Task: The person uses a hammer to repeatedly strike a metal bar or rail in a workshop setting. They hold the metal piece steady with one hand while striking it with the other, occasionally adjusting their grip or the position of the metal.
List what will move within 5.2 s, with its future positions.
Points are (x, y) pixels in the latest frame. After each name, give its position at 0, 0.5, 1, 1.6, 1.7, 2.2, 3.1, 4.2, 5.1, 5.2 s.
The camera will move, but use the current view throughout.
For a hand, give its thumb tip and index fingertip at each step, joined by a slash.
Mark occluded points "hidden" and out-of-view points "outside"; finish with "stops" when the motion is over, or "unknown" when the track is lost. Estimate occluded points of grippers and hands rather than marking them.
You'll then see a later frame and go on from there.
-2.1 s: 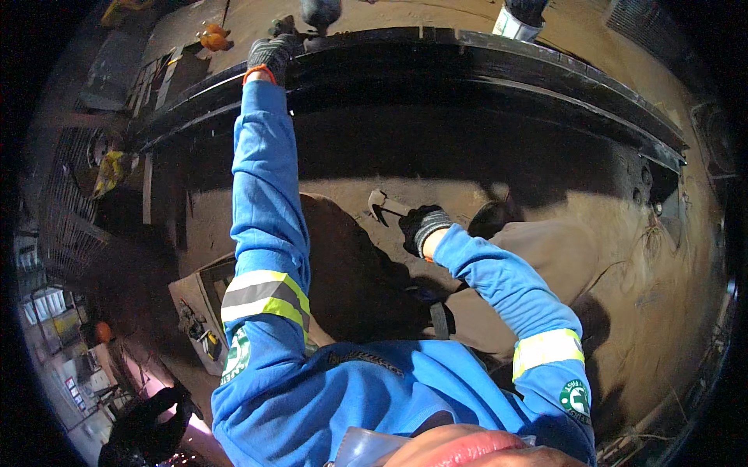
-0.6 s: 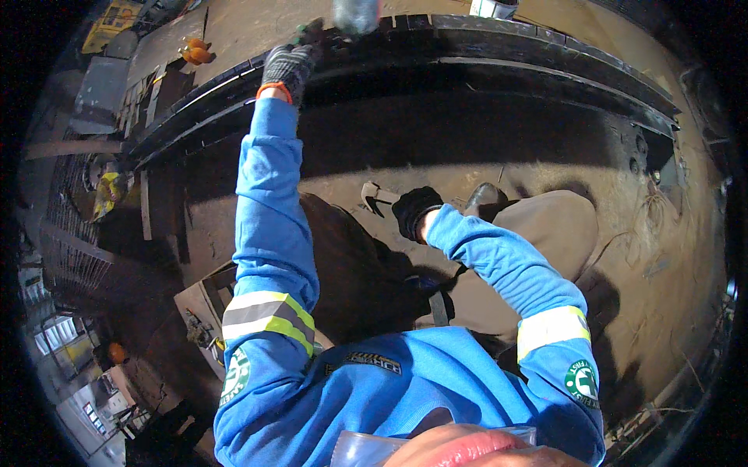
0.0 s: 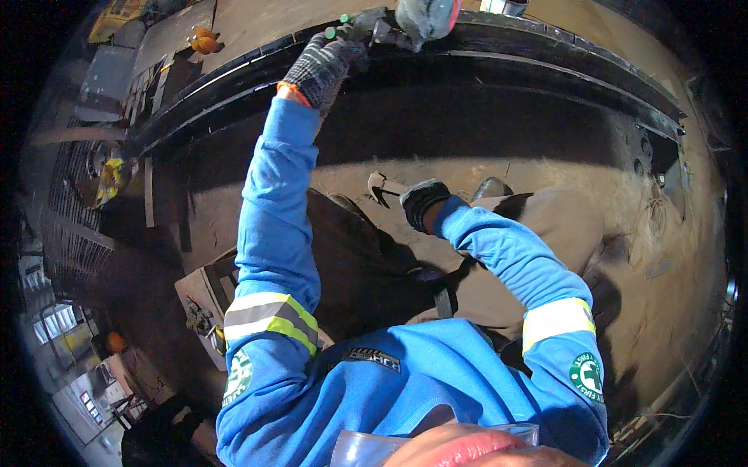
paint spray gun with metal cup: (386, 29) (324, 46) (363, 38) (293, 61) (255, 73) (231, 80) (217, 70) (225, 83) (317, 58) (290, 70)
left hand: (362, 48)/(363, 39) (306, 69)/(299, 66) (336, 50)/(336, 47) (276, 77)/(281, 67) (245, 97)/(248, 87) (230, 104)/(229, 98) (210, 114)/(214, 106) (224, 107)/(227, 103) (296, 84)/(299, 76) (264, 95)/(271, 84)
right hand: (411, 208)/(412, 205) (410, 207)/(411, 204) (406, 204)/(405, 199) (440, 186)/(443, 176) (457, 158)/(462, 144) (497, 62)/(492, 17) (495, 79)/(500, 44) (496, 95)/(500, 67) (445, 170)/(454, 143) (440, 96)/(453, 71)

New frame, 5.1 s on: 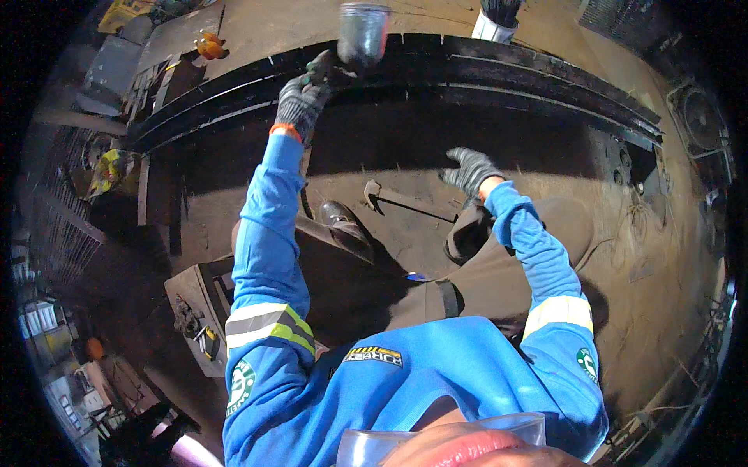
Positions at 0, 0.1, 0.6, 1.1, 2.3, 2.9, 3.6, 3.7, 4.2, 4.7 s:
paint spray gun with metal cup: (339, 64) (318, 69) (399, 140) (417, 160) (414, 157) (417, 160) (416, 156) (417, 155) (421, 159) (394, 136)
round paint cup lid: (365, 8) (334, 7) (447, 101) (481, 142) (530, 119) (477, 151) (472, 129) (472, 128) (476, 127) (432, 88)
left hand: (318, 85)/(320, 78) (292, 89)/(298, 80) (386, 172)/(376, 148) (394, 192)/(394, 162) (393, 190)/(393, 162) (394, 191)/(394, 163) (394, 187)/(390, 156) (393, 187)/(391, 159) (394, 191)/(391, 161) (383, 164)/(377, 145)
right hand: (445, 172)/(452, 150) (449, 101)/(459, 83) (433, 132)/(454, 95) (468, 171)/(483, 115) (516, 158)/(519, 88) (482, 186)/(464, 108) (468, 155)/(456, 93) (469, 152)/(459, 92) (464, 145)/(467, 94) (406, 170)/(432, 106)

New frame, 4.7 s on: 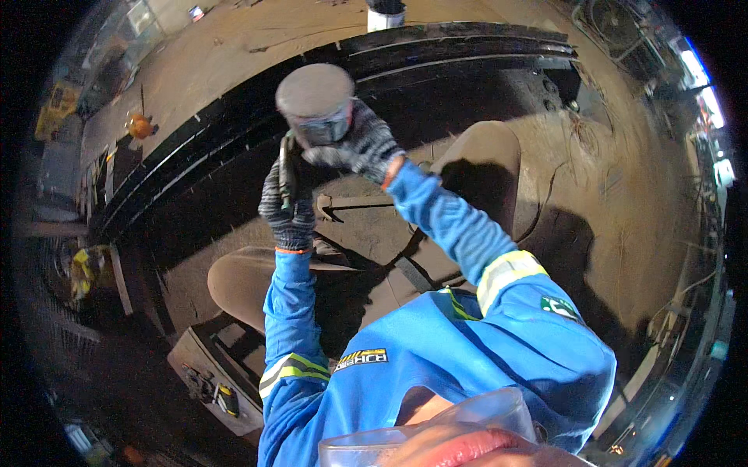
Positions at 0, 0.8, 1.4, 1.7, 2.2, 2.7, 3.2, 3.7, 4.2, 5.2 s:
paint spray gun with metal cup: (299, 142) (269, 148) (150, 163) (141, 187) (190, 165) (243, 76) (293, 62) (320, 46) (381, 11) (238, 8)
round paint cup lid: (314, 90) (266, 93) (107, 115) (88, 164) (140, 147) (244, 36) (292, 22) (318, 2) outside hidden
left hand: (302, 172)/(291, 158) (277, 179)/(257, 151) (183, 181)/(166, 166) (171, 197)/(159, 192) (203, 171)/(197, 170) (259, 98)/(236, 90) (316, 84)/(291, 79) (347, 73)/(319, 67) (406, 40)/(376, 31) (286, 39)/(253, 34)
right hand: (313, 164)/(320, 105) (277, 160)/(290, 100) (370, 268)/(366, 265) (357, 295)/(363, 296) (364, 267)/(369, 269) (453, 235)/(456, 235) (479, 213)/(481, 213) (485, 204)/(486, 204) (492, 195)/(492, 195) (483, 221)/(483, 223)

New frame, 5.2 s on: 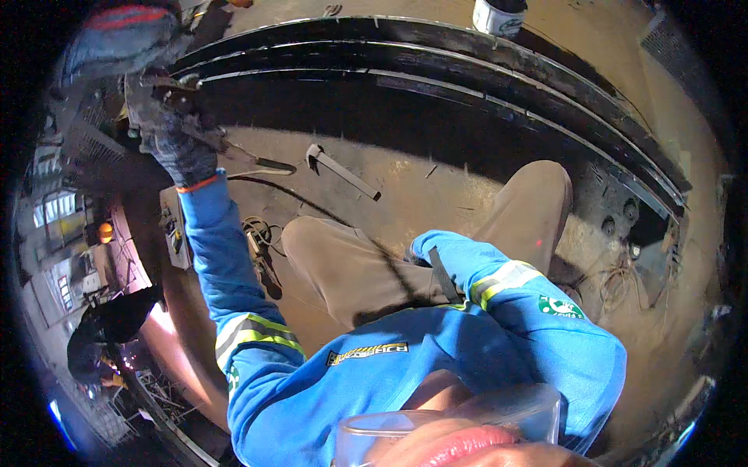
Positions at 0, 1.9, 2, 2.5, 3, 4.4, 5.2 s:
paint spray gun with metal cup: (146, 84) (414, 147) (444, 151) (461, 160) (378, 122) (490, 156) (367, 95)
round paint cup lid: hidden (457, 89) (501, 109) (525, 142) (415, 70) (554, 160) (511, 93)
left hand: (179, 106)/(170, 88) (393, 172)/(392, 140) (420, 180)/(419, 156) (434, 187)/(432, 166) (377, 153)/(367, 141) (461, 172)/(461, 151) (373, 122)/(361, 113)
right hand: (418, 270)/(419, 271) (417, 217)/(429, 198) (407, 253)/(418, 223) (414, 257)/(426, 238) (417, 246)/(426, 231) (419, 251)/(424, 238) (420, 252)/(426, 240)

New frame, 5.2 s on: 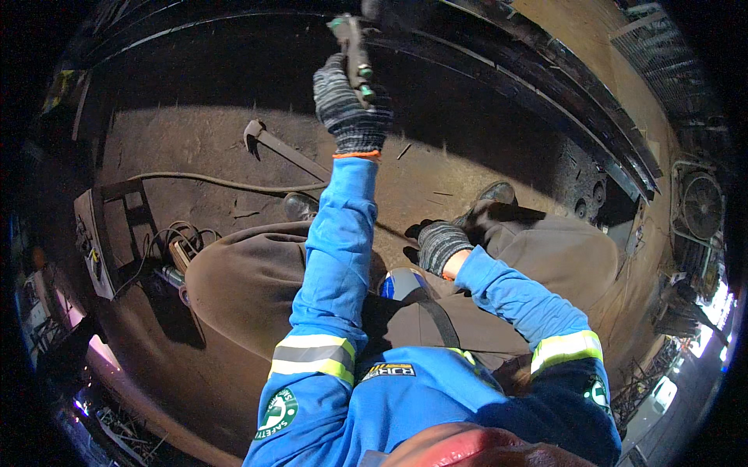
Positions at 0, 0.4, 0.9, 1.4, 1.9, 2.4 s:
paint spray gun with metal cup: (362, 35) (455, 58) (487, 68) (385, 25) (437, 32) (372, 16)
round paint cup lid: (563, 65) (539, 23) (567, 44) (546, 14) outside hidden
left hand: (365, 72)/(348, 59) (428, 93)/(419, 74) (451, 104)/(446, 83) (371, 66)/(356, 48) (414, 78)/(401, 59) (363, 66)/(346, 51)

